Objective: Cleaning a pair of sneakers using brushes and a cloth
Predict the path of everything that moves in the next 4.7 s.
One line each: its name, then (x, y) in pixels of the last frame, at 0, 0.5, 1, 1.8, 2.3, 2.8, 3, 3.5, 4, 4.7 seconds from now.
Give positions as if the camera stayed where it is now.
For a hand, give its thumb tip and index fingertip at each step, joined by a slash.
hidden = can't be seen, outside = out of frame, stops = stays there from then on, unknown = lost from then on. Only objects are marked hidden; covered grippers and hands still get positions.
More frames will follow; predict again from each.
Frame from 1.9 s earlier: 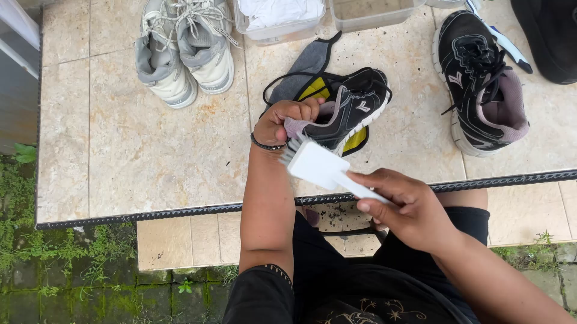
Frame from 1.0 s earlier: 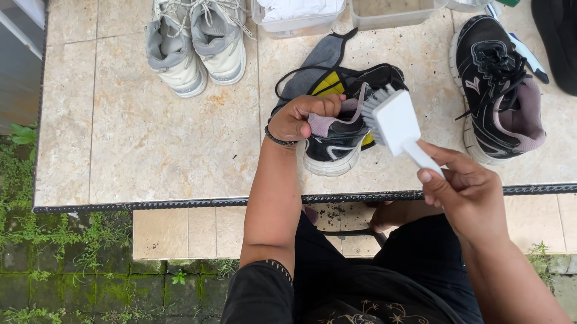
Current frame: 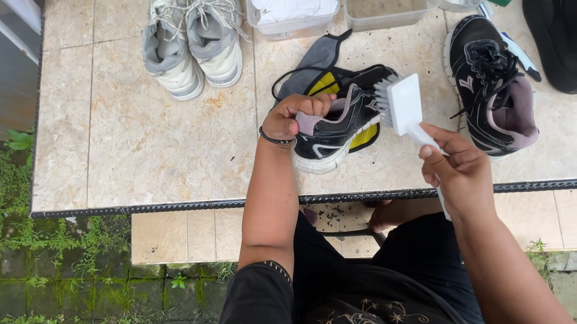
black sneaker with pink lining: (344, 119) (340, 119) (354, 105) (347, 127) (347, 127) (337, 128) (324, 90) (270, 105) (351, 122) (361, 102)
white scrub brush: (409, 117) (398, 115) (359, 139) outside (383, 4) (388, 9) stops
yellow and grey cloth: (316, 76) (316, 76) (316, 76) (316, 76) (316, 76) (316, 76) (316, 76) (358, 106) (516, 141) (543, 233)
left hand: (294, 129)/(302, 127) (292, 130)/(299, 128) (292, 131)/(297, 124) (328, 150)/(340, 141) (348, 147)/(360, 111) (321, 113)/(334, 97) (295, 91)/(297, 74) (235, 104)/(232, 89) (330, 111)/(334, 101) (394, 215)/(398, 193)
right hand: (423, 146)/(420, 130) (412, 147)/(411, 125) (389, 172)/(381, 147) (400, 10)/(402, 2) (387, 21)/(392, 7) (393, 105)/(387, 96) (377, 124)/(383, 116) (390, 78)/(405, 79) outside (573, 130)/(567, 102)

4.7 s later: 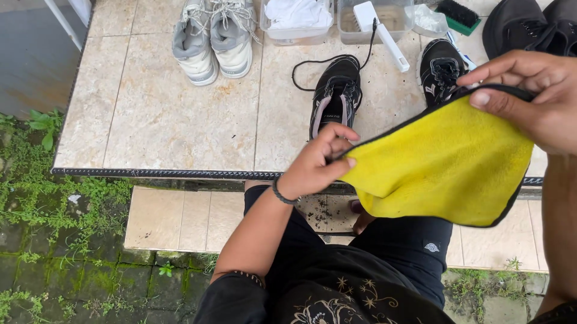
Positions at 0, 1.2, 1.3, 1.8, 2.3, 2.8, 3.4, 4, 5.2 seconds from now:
yellow and grey cloth: (446, 162) (345, 132) (344, 134) (343, 136) (347, 145) (349, 143) (341, 120) (342, 118) (344, 112)
left hand: (354, 161)/(357, 142) (325, 110)/(326, 91) (325, 109)/(328, 97) (326, 110)/(327, 100) (362, 123)/(364, 104) (343, 128)/(345, 117) (346, 138)/(353, 128) (354, 138)/(354, 132) (347, 141)/(352, 137)
right hand: (468, 93)/(465, 75) (326, 104)/(331, 87) (329, 102)/(331, 90) (331, 103)/(330, 95) (371, 102)/(363, 104) (357, 95)/(358, 92) (319, 81)/(334, 59) (328, 74)/(337, 58) (342, 65)/(362, 49)

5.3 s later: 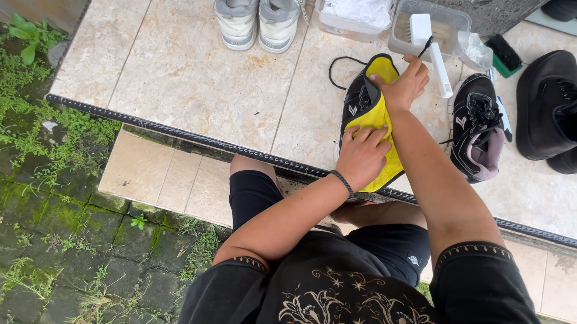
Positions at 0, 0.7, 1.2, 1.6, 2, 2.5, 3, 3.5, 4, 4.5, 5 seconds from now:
yellow and grey cloth: (379, 120) (382, 124) (387, 121) (381, 125) (379, 126) (383, 130) (382, 128) (381, 132) (376, 140) stops
left hand: (377, 151)/(384, 148) (395, 144)/(396, 150) (390, 141)/(388, 146) (391, 145)/(385, 144) (394, 150)/(389, 146) (390, 152)/(387, 148) (390, 151)/(387, 146) (389, 146)/(392, 133) (329, 94)/(334, 81) (331, 98)/(329, 82) (338, 95)/(337, 82)
right hand: (371, 76)/(406, 59) (378, 86)/(383, 83) (412, 77)/(412, 76) (367, 89)/(369, 79) (360, 89)/(359, 81) (354, 94)/(351, 89) (353, 91)/(358, 82) (361, 88)/(363, 82) stops

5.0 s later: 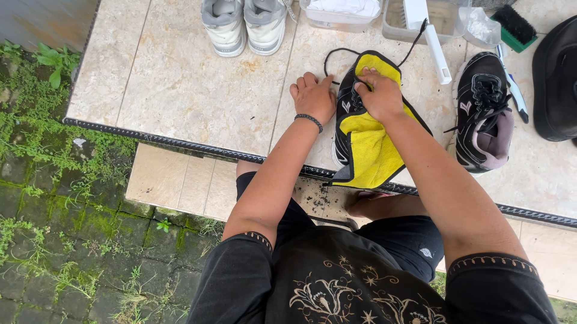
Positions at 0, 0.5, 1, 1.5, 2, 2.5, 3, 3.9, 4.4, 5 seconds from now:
yellow and grey cloth: (374, 135) (373, 133) (373, 133) (371, 128) (383, 128) (385, 128) (385, 128) (386, 133) (344, 152) (342, 140)
left hand: (332, 92)/(331, 79) (325, 72)/(320, 75) (334, 76)/(329, 76) (342, 81)/(336, 80) (394, 158)/(384, 122) (384, 153)/(387, 133) (382, 155)/(386, 136) (387, 155)/(386, 139) (303, 135)/(305, 132) (354, 118)/(355, 102)
right hand: (357, 84)/(358, 76) (358, 83)/(358, 75) (357, 82)/(358, 74) (374, 67)/(371, 64) (385, 68)/(380, 63) (374, 91)/(378, 81) (387, 94)/(384, 92) (395, 111)/(390, 117) (400, 149)/(391, 146) (359, 157)/(366, 133)

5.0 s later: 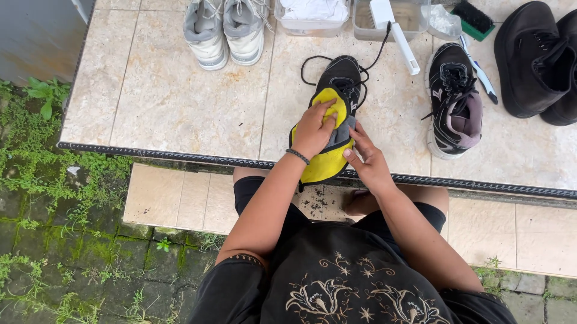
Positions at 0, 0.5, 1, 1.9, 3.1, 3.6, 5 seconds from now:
yellow and grey cloth: (326, 137) (329, 143) (335, 155) (342, 136) (345, 133) (350, 139) (347, 135)
left hand: (335, 115)/(335, 100) (327, 147)/(321, 108) (337, 168)/(327, 146) (342, 140)/(323, 114) (357, 154)/(356, 134) (352, 146)/(348, 138) (321, 124)/(323, 123)
right hand: (343, 150)/(347, 127) (359, 153)/(359, 145) (364, 159)/(362, 156) (352, 138)/(362, 115) (372, 144)/(365, 132) (376, 84)/(372, 70) (479, 91)/(484, 79)

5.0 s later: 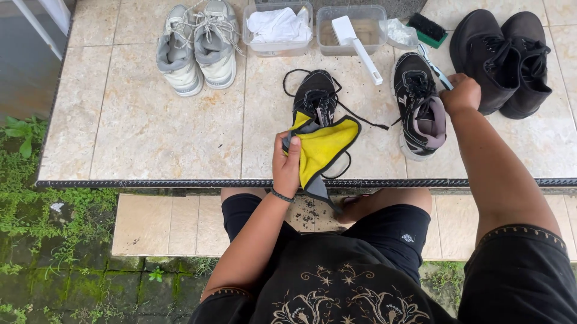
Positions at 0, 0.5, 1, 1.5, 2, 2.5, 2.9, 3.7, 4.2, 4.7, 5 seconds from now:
black sneaker with pink lining: (317, 106) (317, 106) (307, 121) (304, 117) (298, 118) (307, 119) (305, 116) (299, 118) (300, 118) (305, 120) (306, 117)
yellow and grey cloth: (321, 147) (278, 133) (259, 141) stops
blue and white toothbrush: (436, 70) (442, 39) (382, 38) (382, 47) (354, 124) (338, 108) (341, 149) (337, 146) (335, 120) (337, 111) (328, 75)
left hand: (295, 140)/(298, 138) (266, 123)/(260, 118) (330, 159)/(317, 143) (307, 143)/(301, 146) (302, 152)/(296, 121) (319, 150)/(304, 119) (318, 149)/(312, 121) (313, 142)/(303, 119) (315, 140)/(306, 119) (319, 140)/(311, 118) (321, 140)/(313, 118)
right hand: (443, 93)/(446, 81) (455, 63)/(453, 60) (399, 45)/(391, 44) (396, 63)/(392, 54) (368, 146)/(361, 133) (347, 131)/(347, 117) (354, 169)/(351, 156) (349, 166)/(345, 152) (344, 142)/(343, 128) (346, 134)/(345, 116) (342, 92)/(336, 77)

